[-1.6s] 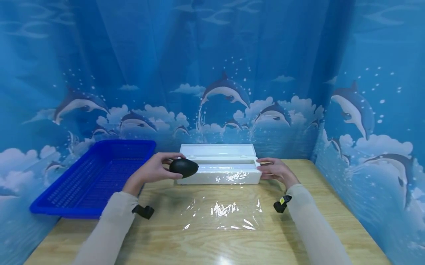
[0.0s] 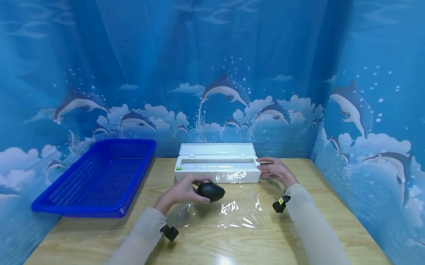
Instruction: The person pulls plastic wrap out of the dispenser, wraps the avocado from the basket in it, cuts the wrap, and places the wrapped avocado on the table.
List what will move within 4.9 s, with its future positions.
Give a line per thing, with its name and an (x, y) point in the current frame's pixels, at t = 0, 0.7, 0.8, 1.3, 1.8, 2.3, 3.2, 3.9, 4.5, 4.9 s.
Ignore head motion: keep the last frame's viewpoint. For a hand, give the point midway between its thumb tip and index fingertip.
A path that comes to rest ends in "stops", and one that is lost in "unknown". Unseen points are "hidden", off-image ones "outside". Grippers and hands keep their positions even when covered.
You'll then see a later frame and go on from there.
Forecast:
dark avocado: (211, 192) (218, 199) (218, 199) (219, 200) (219, 197) stops
clear plastic wrap sheet: (223, 206) (223, 206) (223, 206) (223, 206) (223, 206) (223, 206) (224, 205) (223, 201) (222, 196) (220, 192)
left hand: (211, 194) (218, 200) (219, 201) (220, 200) (220, 197) (208, 199) (202, 227) (203, 218) (203, 213) (198, 205)
right hand: (256, 164) (257, 164) (256, 164) (257, 164) (257, 164) (259, 165) (241, 196) (233, 211) (235, 207) (239, 204)

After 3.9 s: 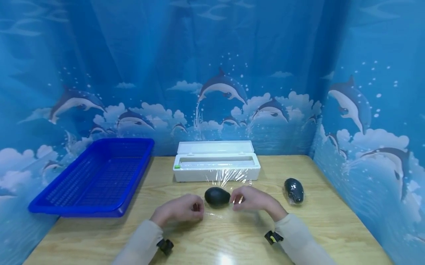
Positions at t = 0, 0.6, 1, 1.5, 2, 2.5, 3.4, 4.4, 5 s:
dark avocado: (217, 196) (217, 196) (217, 196) (217, 196) (217, 196) (218, 191) (218, 188) (218, 184) (218, 184)
clear plastic wrap sheet: (222, 199) (220, 194) (219, 191) (219, 189) (219, 189) (221, 189) (219, 186) stops
left hand: (202, 217) (202, 212) (197, 204) (198, 192) (203, 187) (218, 189) (217, 185) stops
right hand: (232, 209) (234, 205) (237, 202) (238, 192) (238, 192) (238, 189) (220, 188) (217, 183) (216, 183)

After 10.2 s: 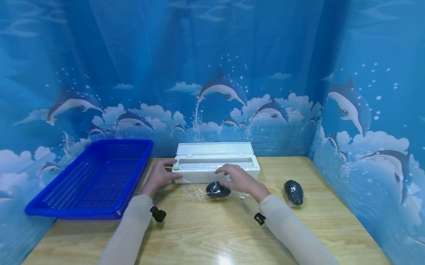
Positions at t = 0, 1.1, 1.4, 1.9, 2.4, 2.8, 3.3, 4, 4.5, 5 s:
right hand: (217, 179) (200, 171) (190, 170) (181, 174) stops

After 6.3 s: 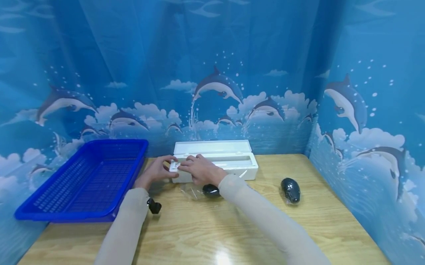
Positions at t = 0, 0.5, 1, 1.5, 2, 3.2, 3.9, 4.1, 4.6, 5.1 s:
right hand: (184, 172) (186, 172) (194, 171) (200, 171) (210, 173) (245, 170) (254, 169) (255, 169) (233, 181) (211, 193)

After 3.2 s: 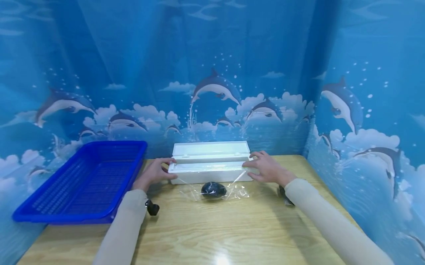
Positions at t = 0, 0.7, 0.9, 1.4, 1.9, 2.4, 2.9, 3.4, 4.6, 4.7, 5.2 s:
dark avocado: (214, 190) (214, 190) (214, 190) (214, 190) (212, 190) (212, 189) (211, 188) (212, 189) (212, 200) stops
clear plastic wrap sheet: (214, 188) (214, 188) (214, 188) (214, 188) (208, 188) (208, 188) (207, 187) (207, 188) (211, 199) stops
left hand: (175, 169) (176, 169) (176, 169) (176, 169) (176, 169) (175, 168) (175, 168) (175, 164) (205, 199) (206, 201) (210, 202)
right hand: (244, 171) (253, 170) (253, 170) (232, 181) (210, 194) (210, 189) (209, 188) (210, 190) (211, 202) (210, 202) (212, 198)

